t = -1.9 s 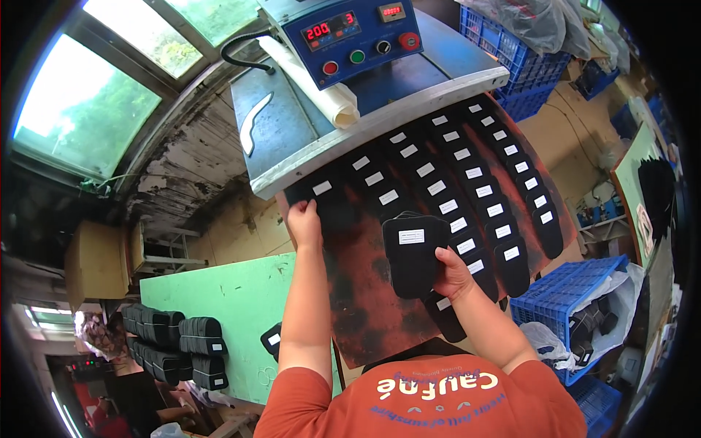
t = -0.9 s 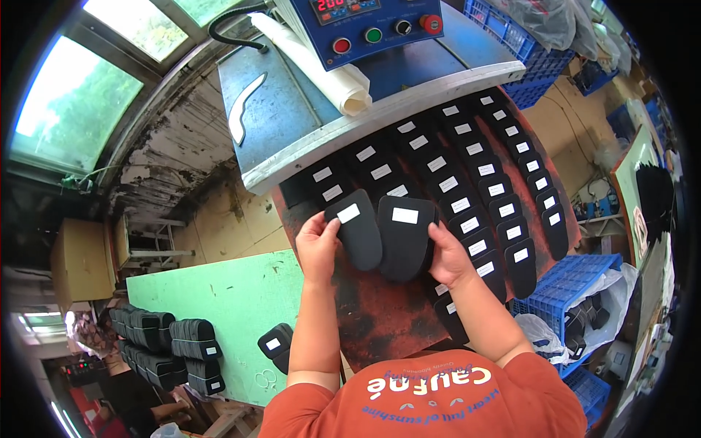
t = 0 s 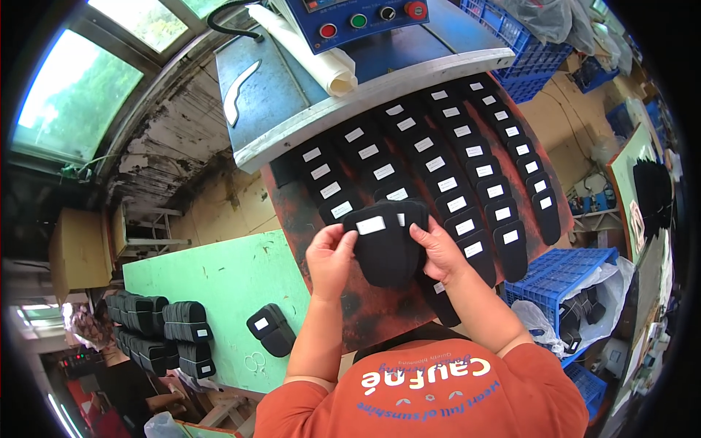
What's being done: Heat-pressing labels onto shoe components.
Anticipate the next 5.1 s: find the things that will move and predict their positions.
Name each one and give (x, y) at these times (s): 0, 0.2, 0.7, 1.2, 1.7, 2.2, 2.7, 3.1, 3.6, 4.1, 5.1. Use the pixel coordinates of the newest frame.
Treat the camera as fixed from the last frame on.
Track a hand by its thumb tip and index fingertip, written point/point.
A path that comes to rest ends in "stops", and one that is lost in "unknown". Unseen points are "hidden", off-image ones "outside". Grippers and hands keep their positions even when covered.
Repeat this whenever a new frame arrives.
red sliding press tray: (414, 214) (414, 214) (414, 214) (414, 214) (414, 214) (414, 214) (424, 204) (422, 181) (392, 142) (362, 119) hidden
small stack of black labeled shoe tongues: (407, 232) (412, 234) (424, 240) (430, 252) (444, 264) (270, 317) (284, 332) stops
bundle of black labeled shoe tongues: (197, 359) (197, 359) (197, 359) (197, 359) (197, 359) (197, 359) (197, 359) (197, 359) (197, 359) (197, 359) (211, 306)
pale rubber band: hidden hidden hidden hidden hidden hidden hidden hidden hidden (111, 423) (245, 294)
black shoe tongue with white label: (379, 244) (357, 245) stops
black shoe tongue with white label: hidden hidden hidden hidden (394, 312) (392, 338) stops
left hand: (349, 233)/(345, 228) (336, 240)/(331, 238) (345, 260)/(338, 256) (354, 276)/(342, 266) (362, 296)/(354, 288) (266, 324)/(260, 315) outside unknown
right hand: (412, 224)/(407, 210) (430, 221)/(419, 208) (448, 223)/(428, 217) (454, 233)/(434, 228) (460, 251)/(445, 243) (487, 298)/(482, 304) (481, 279)/(477, 283) (466, 238)/(464, 244) (430, 156)/(428, 162) (422, 115)/(416, 121) (237, 331)/(180, 296)

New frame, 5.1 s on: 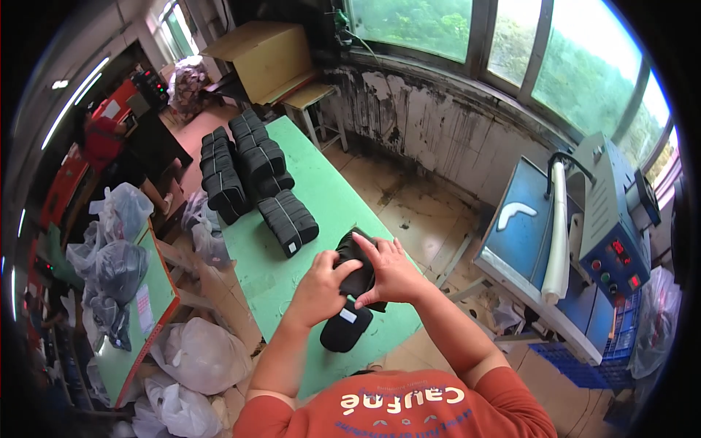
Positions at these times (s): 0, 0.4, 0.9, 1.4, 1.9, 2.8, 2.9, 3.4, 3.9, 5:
red sliding press tray: hidden hidden hidden hidden (526, 315) (506, 338) (504, 347) (500, 373) (496, 368) (496, 368)
bundle of black labeled shoe tongues: (359, 268) (413, 304) (394, 327) (368, 323) stops
thick stack of black shoe tongues: hidden hidden hidden hidden hidden hidden hidden hidden (464, 426) (445, 415)
pale rubber band: (393, 299) (405, 301) (339, 350) (339, 347) (338, 343) hidden hidden hidden hidden hidden
left hand: (344, 289)/(354, 265) (409, 325)/(409, 315) (343, 357)/(340, 354) (298, 369)/(298, 358) (352, 356)/(360, 342) (420, 407)/(442, 391) (438, 408)/(463, 388) (516, 367)/(519, 349) (469, 422)/(483, 414) (512, 314)/(503, 304)
right hand: (359, 308)/(361, 238) (417, 304)/(432, 269) (401, 313)/(408, 306) (428, 313)/(418, 315) (542, 337)/(530, 323) (499, 400)/(488, 388) (496, 406)/(486, 392) (466, 434)/(466, 426) (452, 435)/(456, 428) (437, 428)/(456, 423)

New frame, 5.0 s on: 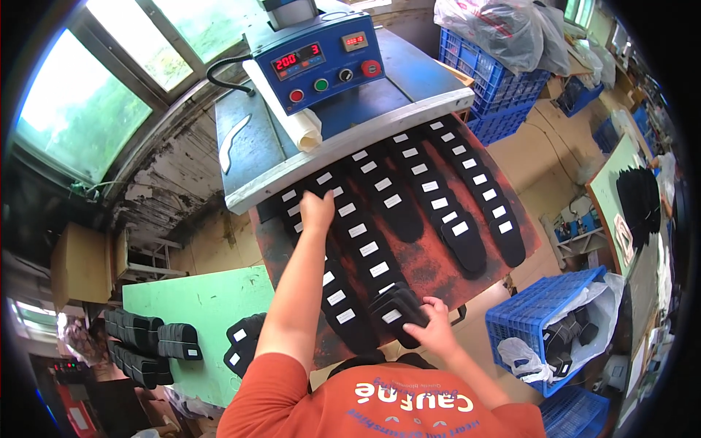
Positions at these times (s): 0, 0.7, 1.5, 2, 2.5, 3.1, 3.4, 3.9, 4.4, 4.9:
thick stack of black shoe tongues: (399, 313) (369, 256) (365, 313) (335, 291) (344, 298) (345, 294) (377, 280) (487, 293) (537, 330) (579, 339)
pale rubber band: hidden hidden hidden hidden (325, 257) (319, 262) (321, 278) (398, 284) (528, 327) hidden
left hand: (336, 195)/(322, 199) (344, 231)/(346, 228) (322, 273)/(332, 277) (258, 260)/(284, 241) (309, 258)/(329, 262) (330, 284)/(336, 251) (303, 274)/(315, 263) (361, 284)/(363, 287) (469, 334)/(482, 327) (425, 284)/(427, 280)
right hand: (409, 328)/(419, 305) (380, 274)/(380, 247) (380, 332)/(380, 297) (362, 314)/(350, 278) (373, 326)/(373, 277) (364, 310)/(352, 260) (393, 297)/(370, 261) (481, 289)/(459, 269) (536, 339)/(538, 316) (579, 291)/(581, 289)

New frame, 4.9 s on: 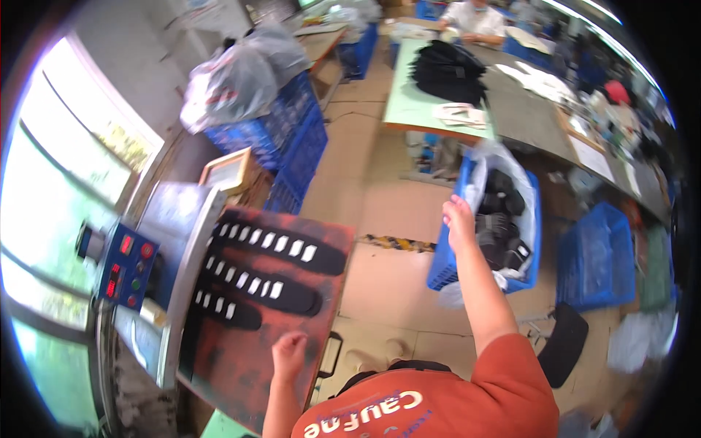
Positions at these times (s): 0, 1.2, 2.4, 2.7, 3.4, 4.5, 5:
thick stack of black shoe tongues: hidden (302, 307) (283, 295) (289, 294) (293, 286) (239, 414) outside
left hand: (301, 339)/(301, 335) (243, 276)/(243, 271) (236, 291)/(247, 280) (253, 289)/(269, 286) (285, 293)/(269, 281) outside outside
right hand: (447, 208)/(450, 202) (313, 317)/(310, 298) (320, 294)/(283, 275) (321, 300)/(280, 268) (318, 295)/(279, 264) (243, 415)/(232, 405) outside

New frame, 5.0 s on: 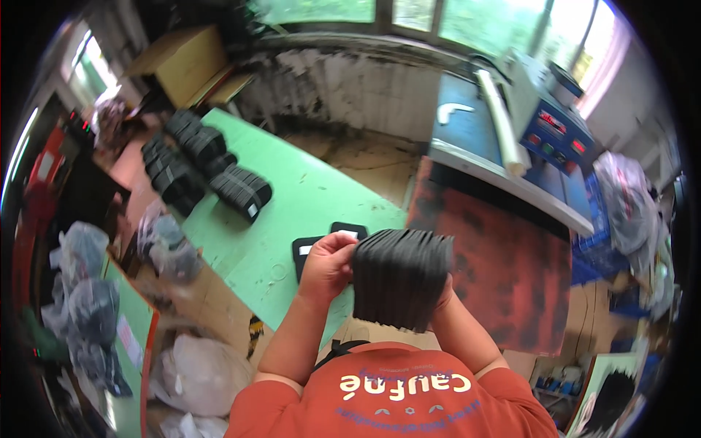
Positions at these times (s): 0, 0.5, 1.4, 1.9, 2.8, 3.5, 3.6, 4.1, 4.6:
bundle of black labeled shoe tongues: (348, 233) (348, 233) (348, 233) (343, 254) (453, 270) (565, 304) (567, 304) (565, 309) (565, 303)
thick stack of black shoe tongues: (401, 278) (503, 347) hidden hidden hidden hidden hidden hidden hidden
pale rubber band: (366, 321) (515, 371) hidden hidden hidden hidden hidden hidden hidden
black shoe tongue with white label: hidden hidden hidden hidden hidden hidden hidden (566, 258) (583, 241)
left hand: (354, 251)/(357, 247) (473, 389)/(501, 371) (421, 363)/(421, 357) (289, 267)/(281, 266) (439, 266)/(422, 248) (545, 306)/(551, 288) (549, 304)/(555, 291) (535, 245)/(532, 246) (546, 268)/(543, 262)
right hand: (420, 285)/(390, 253) (494, 360)/(519, 322) (555, 395)/(560, 391) (342, 251)/(367, 240) (456, 268)/(455, 259) (554, 310)/(551, 296) (556, 312)/(552, 298) (559, 323)/(550, 302) (558, 312)/(552, 302)

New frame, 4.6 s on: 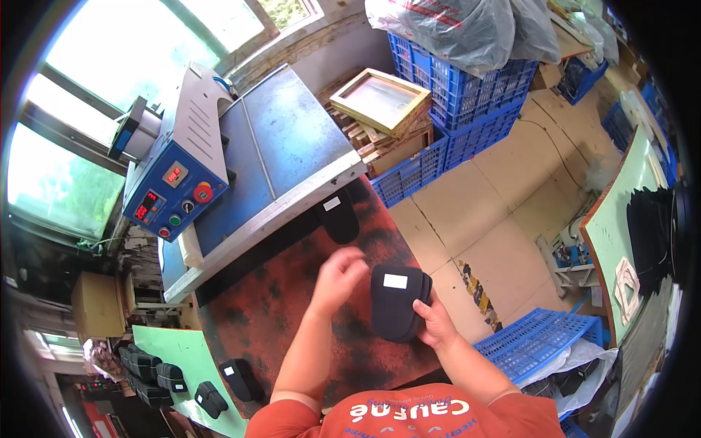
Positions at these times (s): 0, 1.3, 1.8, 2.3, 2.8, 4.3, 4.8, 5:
bundle of black labeled shoe tongues: (399, 301) (430, 293) (435, 299) (438, 310) (443, 322) (364, 291) (358, 292) (368, 285)
black shoe tongue with white label: hidden (370, 272) (362, 259) (362, 259) (362, 259) hidden hidden hidden
black shoe tongue with white label: hidden hidden (384, 293) (374, 280) (374, 280) hidden hidden hidden
black shoe tongue with white label: hidden hidden hidden (395, 311) (385, 298) hidden hidden hidden
black shoe tongue with white label: hidden hidden hidden hidden hidden (335, 307) (279, 265) (279, 265)
black shoe tongue with white label: hidden hidden hidden hidden hidden hidden (359, 299) (327, 281)
left hand: (358, 257)/(352, 251) (350, 266)/(344, 260) (367, 287)/(358, 276) (380, 307)/(370, 299) (380, 324)/(375, 323) (326, 272)/(324, 272) (328, 280)/(323, 272) (303, 273)/(297, 266)
right hand: (415, 303)/(411, 280) (447, 282)/(438, 267) (449, 288)/(441, 273) (457, 291)/(445, 279) (459, 302)/(448, 291) (381, 270)/(377, 258) (373, 272)/(371, 259) (391, 261)/(374, 256)

